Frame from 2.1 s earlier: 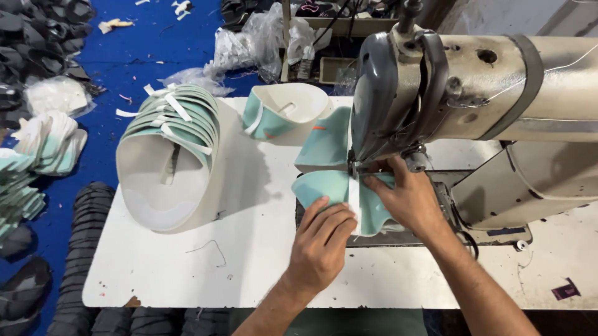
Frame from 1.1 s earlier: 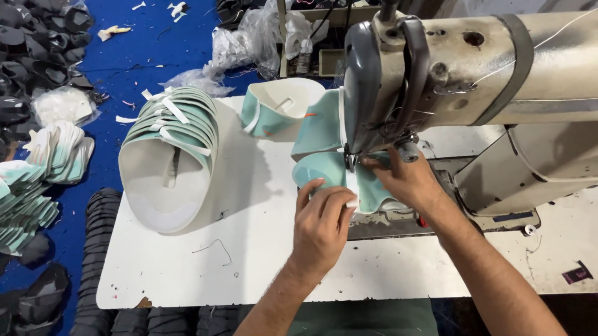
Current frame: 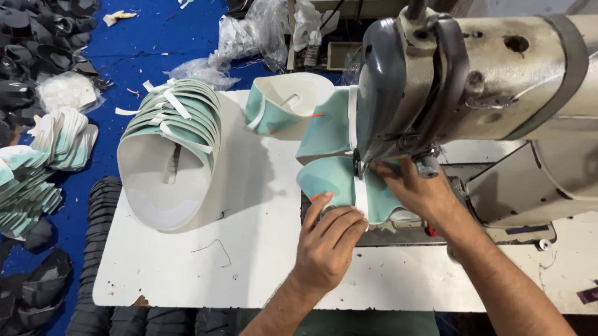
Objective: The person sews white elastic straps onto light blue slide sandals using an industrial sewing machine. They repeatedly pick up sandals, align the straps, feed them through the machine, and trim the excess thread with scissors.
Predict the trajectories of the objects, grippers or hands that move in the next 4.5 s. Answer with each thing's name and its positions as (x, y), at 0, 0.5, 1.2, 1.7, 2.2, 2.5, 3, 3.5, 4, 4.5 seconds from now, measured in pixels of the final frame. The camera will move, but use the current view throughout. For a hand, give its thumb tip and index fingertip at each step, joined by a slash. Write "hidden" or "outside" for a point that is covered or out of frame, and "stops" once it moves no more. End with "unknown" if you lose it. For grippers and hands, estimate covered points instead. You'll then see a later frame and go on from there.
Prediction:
light blue sandal upper with white strap: (330, 125) (330, 125) (330, 125) (330, 125) (330, 125) (330, 125) (330, 125) (273, 178) (265, 189) (251, 203)
left hand: (358, 226)/(363, 222) (348, 204)/(356, 204) (351, 197)/(359, 199) (366, 190)/(358, 191) (360, 196)/(361, 194) (355, 196)/(360, 193) (337, 147)/(323, 156) (337, 185)/(331, 175) (336, 186)/(332, 178) (332, 189)/(326, 181)
right hand: (389, 178)/(390, 164) (388, 159)/(379, 149) (389, 152)/(383, 151) (387, 148)/(386, 157) (387, 147)/(382, 148) (395, 149)/(392, 145) (410, 206)/(415, 177) (381, 174)/(381, 168) (376, 174)/(376, 168) (374, 174)/(371, 167)

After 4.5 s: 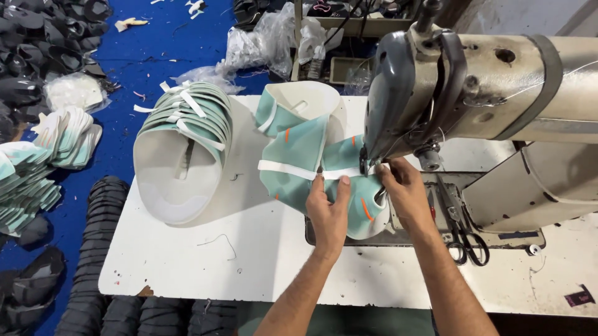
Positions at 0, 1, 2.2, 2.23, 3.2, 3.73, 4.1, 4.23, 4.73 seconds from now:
light blue sandal upper with white strap: (357, 189) (359, 195) (359, 195) (359, 195) (374, 192) (378, 181) (376, 179) (377, 176) (371, 160)
light blue sandal upper with white strap: (295, 163) (291, 180) (281, 114) (276, 106) hidden hidden hidden hidden hidden
red-handled thread snips: (432, 207) (432, 205) (414, 239) (409, 236) (413, 242) (417, 247) stops
left hand: (345, 177)/(339, 171) (286, 202)/(271, 191) (291, 169)/(269, 157) (296, 168)/(273, 154) (348, 192)/(358, 191) (368, 196)/(357, 196) (359, 185)/(351, 193) (359, 182)/(351, 191) (356, 165)/(354, 170)
right hand: (380, 169)/(377, 163) (441, 215)/(442, 214) (414, 250)/(422, 238) (410, 247)/(419, 233) (401, 222)/(394, 193) (401, 220)/(375, 201) (404, 216)/(371, 202) (403, 214)/(370, 201) (423, 201)/(370, 182)

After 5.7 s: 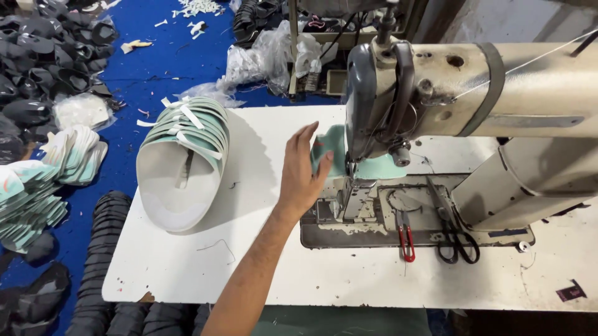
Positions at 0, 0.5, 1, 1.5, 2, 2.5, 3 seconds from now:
light blue sandal upper with white strap: (350, 157) (316, 136) (290, 187) (290, 197) stops
left hand: (331, 155)/(318, 127) (300, 140)/(286, 132) (277, 237)/(271, 226) (285, 255)/(284, 252) (289, 255)/(286, 252) stops

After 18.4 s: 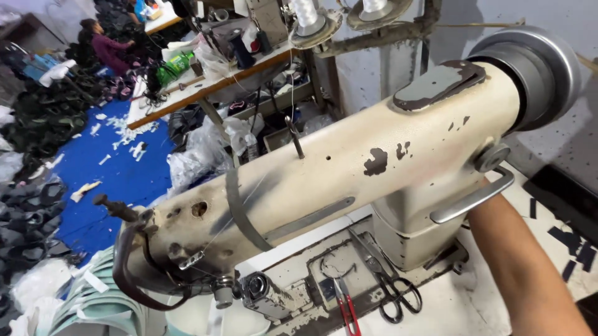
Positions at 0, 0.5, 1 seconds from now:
right hand: (426, 132)/(422, 130) (455, 150)/(449, 154) (506, 160)/(498, 156)

